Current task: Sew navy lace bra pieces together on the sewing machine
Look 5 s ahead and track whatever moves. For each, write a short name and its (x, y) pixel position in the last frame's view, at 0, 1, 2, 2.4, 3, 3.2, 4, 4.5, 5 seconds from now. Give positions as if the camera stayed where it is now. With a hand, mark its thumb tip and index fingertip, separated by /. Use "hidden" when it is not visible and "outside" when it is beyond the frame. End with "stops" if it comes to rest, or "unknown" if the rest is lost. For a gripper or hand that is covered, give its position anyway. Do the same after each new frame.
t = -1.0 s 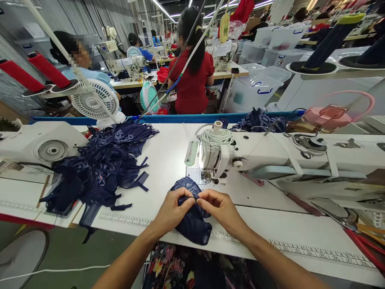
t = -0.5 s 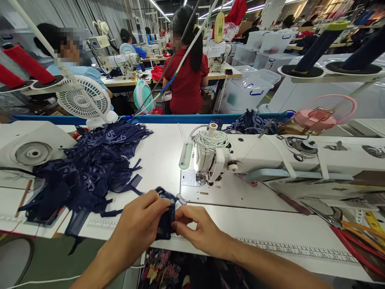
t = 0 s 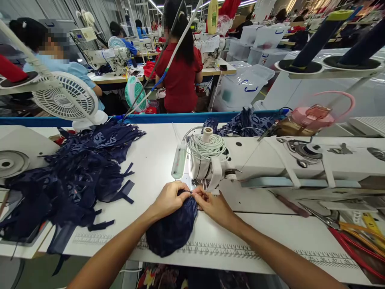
navy lace bra piece: (173, 226) (176, 211) (177, 209) (177, 208) (177, 212) (178, 211) (170, 223) (193, 246) (200, 251)
left hand: (189, 193)/(190, 197) (187, 182)/(187, 183) (187, 181)/(187, 179) (186, 180)/(186, 179) (187, 183)/(186, 185) (186, 182)/(185, 184) (172, 185)/(169, 189) (180, 217)/(188, 214) (203, 230)/(203, 225)
right hand: (194, 192)/(193, 198) (198, 196)/(195, 189) (210, 190)/(209, 196) (219, 186)/(213, 194) (210, 192)/(205, 197) (208, 196)/(195, 191) (203, 200)/(195, 199) (188, 219)/(198, 225) (214, 218)/(213, 222)

